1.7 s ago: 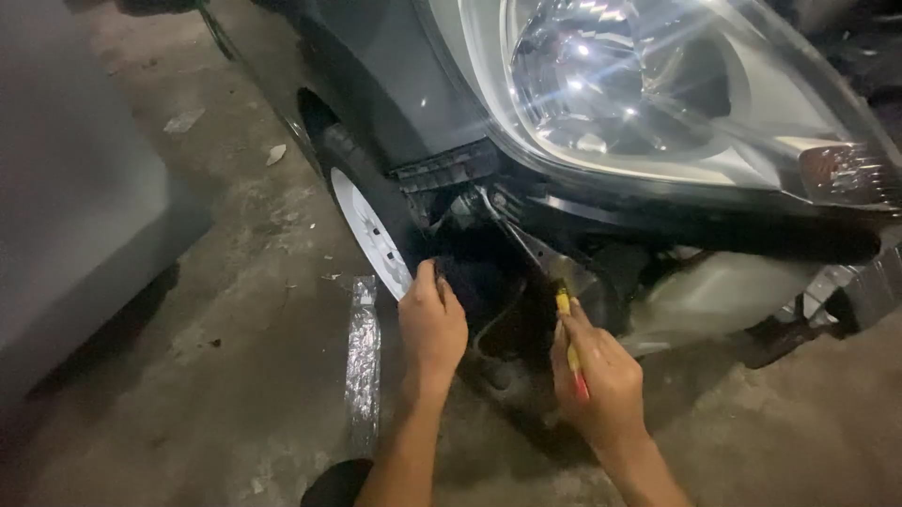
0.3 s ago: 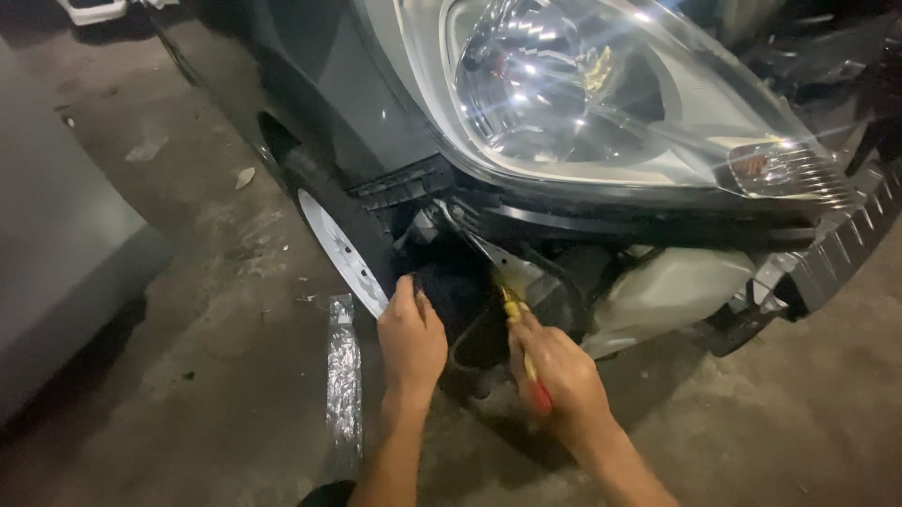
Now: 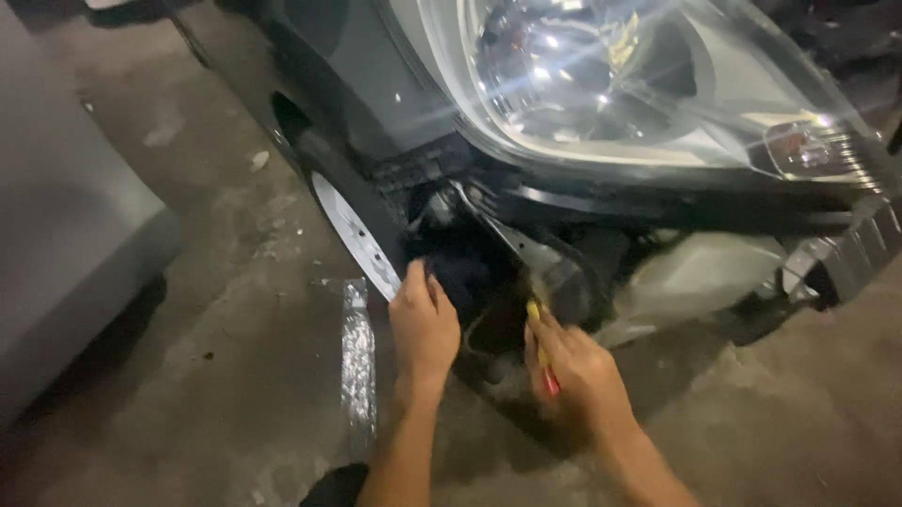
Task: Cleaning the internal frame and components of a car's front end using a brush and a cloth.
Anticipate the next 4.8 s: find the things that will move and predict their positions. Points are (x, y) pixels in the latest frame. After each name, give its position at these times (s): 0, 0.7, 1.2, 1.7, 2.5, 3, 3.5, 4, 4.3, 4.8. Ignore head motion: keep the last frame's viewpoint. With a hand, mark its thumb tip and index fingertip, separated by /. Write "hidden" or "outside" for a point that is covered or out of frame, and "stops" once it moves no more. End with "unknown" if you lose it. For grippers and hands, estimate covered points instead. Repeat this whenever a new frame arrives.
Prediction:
yellow paintbrush with red tip: (537, 331) (526, 281) (460, 255) (521, 299) (523, 314) (552, 354) (545, 369) (547, 384) (556, 377) (574, 365)
dark blue cloth: (458, 275) (451, 269) (418, 253) (406, 254) (420, 252) (428, 259) (434, 258) (438, 263) (441, 266) (446, 261)
left hand: (431, 277)/(434, 270) (418, 273)/(419, 257) (390, 273)/(393, 262) (378, 276)/(370, 262) (386, 274)/(371, 259) (395, 273)/(401, 261) (405, 276)/(415, 262) (410, 275)/(416, 260) (410, 272)/(418, 258) (413, 278)/(423, 268)
right hand: (536, 351)/(527, 312) (522, 304)/(510, 276) (448, 286)/(443, 246) (524, 332)/(519, 303) (538, 343)/(523, 320) (572, 401)/(550, 359) (542, 400)/(544, 404) (552, 402)/(553, 412) (562, 396)/(560, 401) (572, 388)/(574, 344)

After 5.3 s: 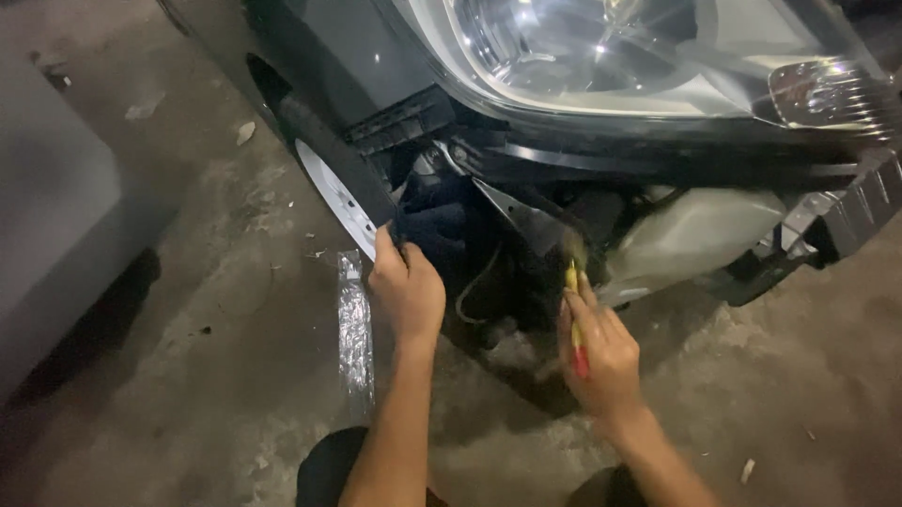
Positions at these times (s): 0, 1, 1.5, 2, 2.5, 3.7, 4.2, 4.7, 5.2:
yellow paintbrush with red tip: (574, 300) (536, 253) (575, 354) (630, 373) (662, 333) (678, 352) (616, 303) (420, 244) (448, 219)
dark blue cloth: (435, 234) (428, 228) (438, 196) (510, 204) (556, 270) (558, 302) (509, 263) (356, 270) (322, 268)
left hand: (402, 245)/(409, 225) (394, 246)/(392, 225) (451, 234)/(413, 199) (536, 216)/(504, 185) (568, 312)/(575, 310) (510, 283)/(511, 266) (428, 278)/(429, 260) (328, 263)/(339, 235) (301, 257)/(316, 230)
right hand: (562, 310)/(562, 293) (528, 275)/(524, 245) (570, 372)/(571, 350) (657, 379)/(645, 386) (694, 334)/(675, 331) (717, 346)/(694, 347) (652, 307)/(641, 317) (427, 255)/(424, 244) (442, 252)/(442, 241)

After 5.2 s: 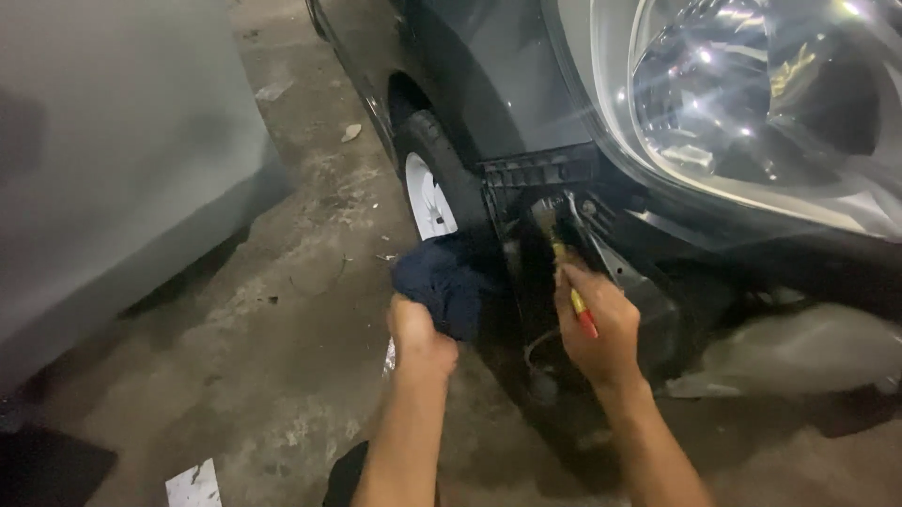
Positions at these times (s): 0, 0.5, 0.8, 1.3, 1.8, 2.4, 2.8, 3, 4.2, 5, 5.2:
yellow paintbrush with red tip: (565, 265) (573, 300) (560, 320) (600, 357) (596, 359) (575, 366) (599, 361) (589, 361) (574, 277) (590, 251) (548, 258)
dark blue cloth: (445, 282) (456, 282) (464, 288) (467, 285) (476, 293) (475, 286) (474, 282) (485, 288) (486, 300) (474, 285) (465, 278)
left hand: (435, 268)/(446, 245) (447, 272)/(454, 248) (454, 275)/(460, 250) (454, 276)/(455, 251) (460, 274)/(459, 249) (462, 274)/(457, 249) (461, 272)/(454, 246) (468, 272)/(459, 246) (472, 278)/(457, 250) (460, 273)/(440, 245) (455, 271)/(434, 242)
right hand: (551, 295)/(553, 285) (559, 335)/(561, 311) (549, 322)/(552, 316) (586, 354)/(584, 352) (581, 367)/(581, 353) (575, 377)/(573, 357) (594, 361)/(597, 379) (583, 365)/(578, 362) (566, 266)/(563, 259) (596, 256)/(578, 258) (539, 263)/(532, 266)

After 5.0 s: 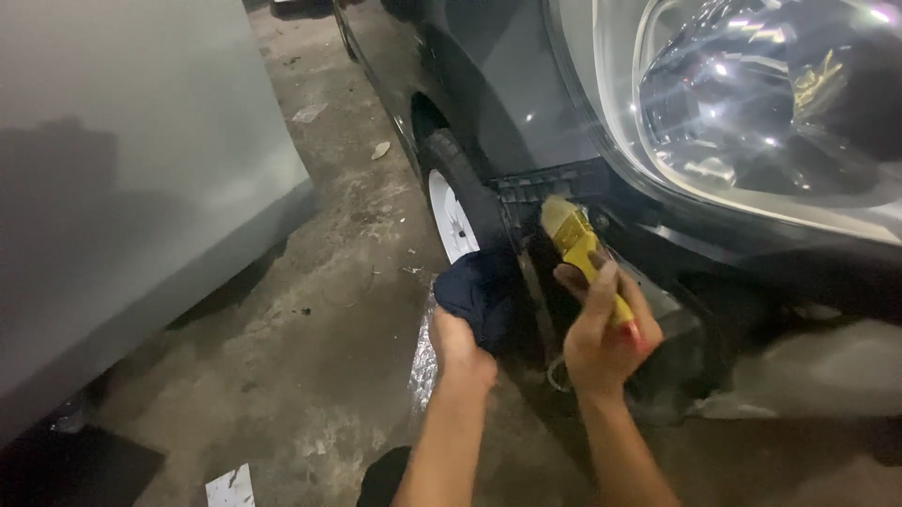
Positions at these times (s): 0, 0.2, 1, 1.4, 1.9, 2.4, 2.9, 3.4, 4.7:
yellow paintbrush with red tip: (586, 262) (545, 270) (597, 240) (591, 230) (554, 257) (745, 320) (753, 336) (817, 357) (875, 402)
dark blue cloth: (479, 296) (470, 289) (473, 298) (474, 290) (454, 267) (524, 180) (527, 259) (530, 242) (526, 272)
left hand: (464, 285)/(446, 257) (459, 283)/(441, 255) (458, 283)/(439, 253) (459, 280)/(438, 252) (459, 270)/(435, 242) (598, 224)/(577, 180) (553, 246)/(541, 233) (561, 225)/(518, 195) (551, 303)/(544, 267)
right hand: (591, 267)/(575, 269) (535, 275)/(530, 277) (566, 253)/(569, 243) (572, 238)/(571, 241) (548, 268)/(546, 268) (792, 328)/(776, 323) (802, 335)/(775, 326) (882, 375)/(843, 353) outside

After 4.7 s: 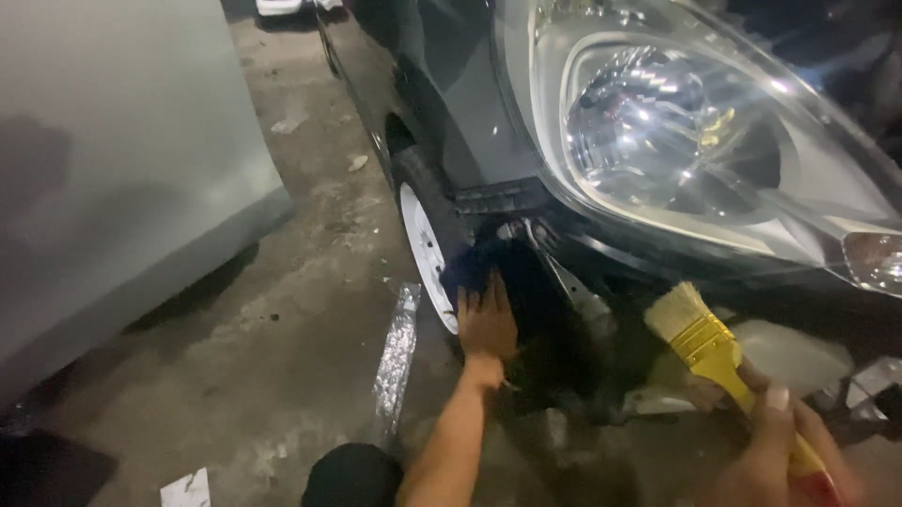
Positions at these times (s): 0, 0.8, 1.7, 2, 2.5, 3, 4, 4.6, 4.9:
yellow paintbrush with red tip: (729, 377) (717, 379) (703, 385) (720, 381) (710, 389) (633, 302) (704, 305) (593, 241) (647, 237)
dark blue cloth: (482, 277) (489, 305) (494, 296) (486, 283) (490, 282) (478, 327) (465, 280) (475, 285) (479, 279)
left hand: (504, 307)/(498, 274) (523, 350)/(505, 311) (519, 348)/(515, 304) (512, 332)/(505, 286) (524, 326)/(510, 275) (468, 332)/(467, 334) (450, 264)/(463, 256) (464, 265)/(492, 262) (463, 269)/(478, 262)
right hand: (778, 383)/(752, 368) (769, 391)/(748, 372) (753, 390)/(735, 383) (768, 391)/(743, 386) (752, 390)/(728, 380) (640, 296)/(635, 304) (692, 323)/(698, 297) (602, 265)/(608, 277) (634, 262)/(625, 263)

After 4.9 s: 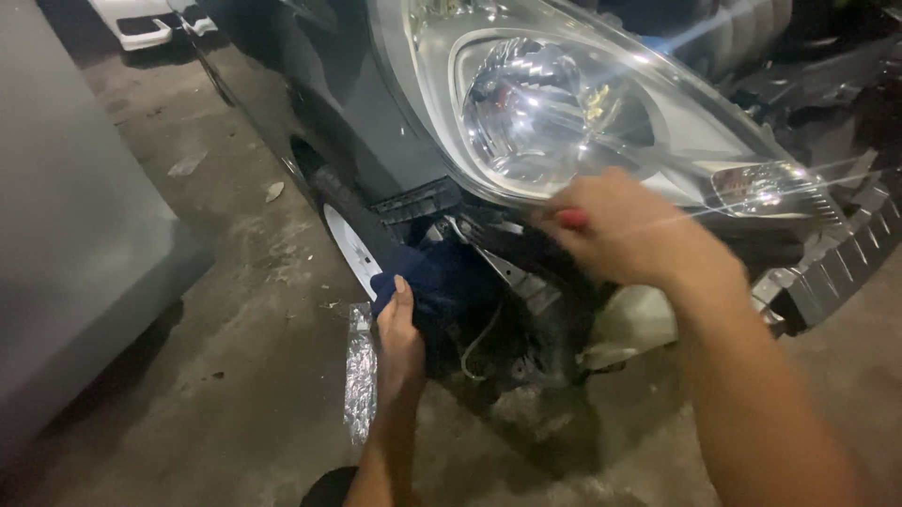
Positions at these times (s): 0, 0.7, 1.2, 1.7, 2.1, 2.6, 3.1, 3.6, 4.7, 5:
yellow paintbrush with red tip: (558, 217) (656, 278) (709, 285) (797, 279) (726, 289) (788, 285) (824, 288) (499, 270) (794, 381) (817, 388)
dark blue cloth: (420, 289) (418, 296) (430, 292) (429, 293) (439, 295) (445, 293) (444, 290) (443, 278) (645, 268) (756, 275)
left hand: (403, 284)/(417, 273) (396, 288)/(414, 276) (408, 290)/(412, 282) (407, 289)/(428, 275) (427, 292)/(431, 284) (429, 298)/(444, 283) (429, 298)/(443, 283) (436, 290)/(466, 296) (651, 294)/(664, 275) (743, 309)/(761, 284)
right hand: (552, 242)/(546, 244) (665, 300)/(649, 273) (698, 321)/(692, 285) (775, 277)/(771, 280) (756, 294)/(738, 287) (784, 280)/(776, 277) (809, 282)/(798, 284) (495, 305)/(492, 272) (818, 379)/(812, 378) (847, 387)/(831, 384)

